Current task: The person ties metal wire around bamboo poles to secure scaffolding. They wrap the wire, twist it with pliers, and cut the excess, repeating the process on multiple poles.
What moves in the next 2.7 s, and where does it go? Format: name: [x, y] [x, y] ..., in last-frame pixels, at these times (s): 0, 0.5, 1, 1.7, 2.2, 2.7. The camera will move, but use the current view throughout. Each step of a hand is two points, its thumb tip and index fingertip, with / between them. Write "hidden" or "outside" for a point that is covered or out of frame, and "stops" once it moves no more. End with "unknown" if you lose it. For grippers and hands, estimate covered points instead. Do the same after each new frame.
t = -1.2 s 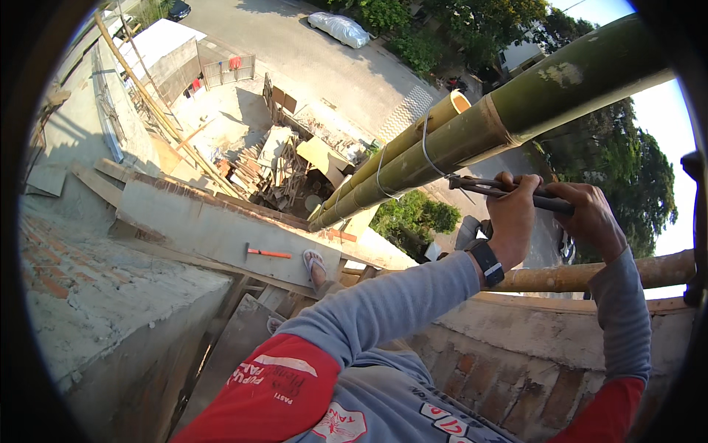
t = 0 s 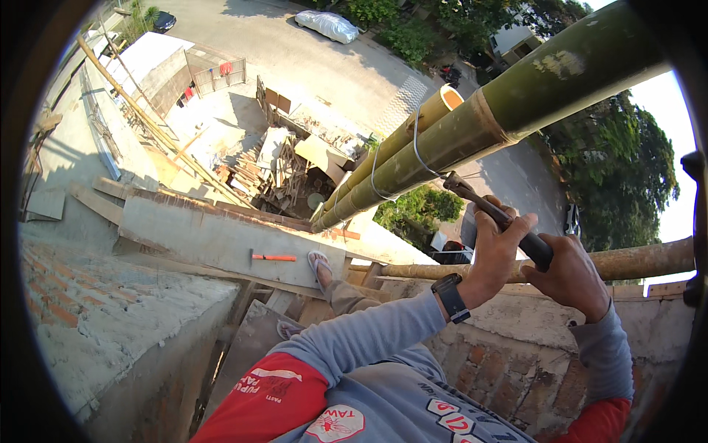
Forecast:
dark metal pliers: [496, 216] [484, 228] [458, 231] [456, 229] [447, 243] [443, 250]
left hand: [521, 205]/[502, 207] [498, 224]/[504, 218] [469, 218]/[467, 232] [477, 209]/[474, 227] [464, 205]/[451, 230] [455, 207]/[468, 229]
right hand: [528, 272]/[537, 263] [494, 295]/[496, 284] [446, 289]/[461, 272] [447, 279]/[468, 260] [450, 304]/[435, 293] [450, 303]/[419, 294]

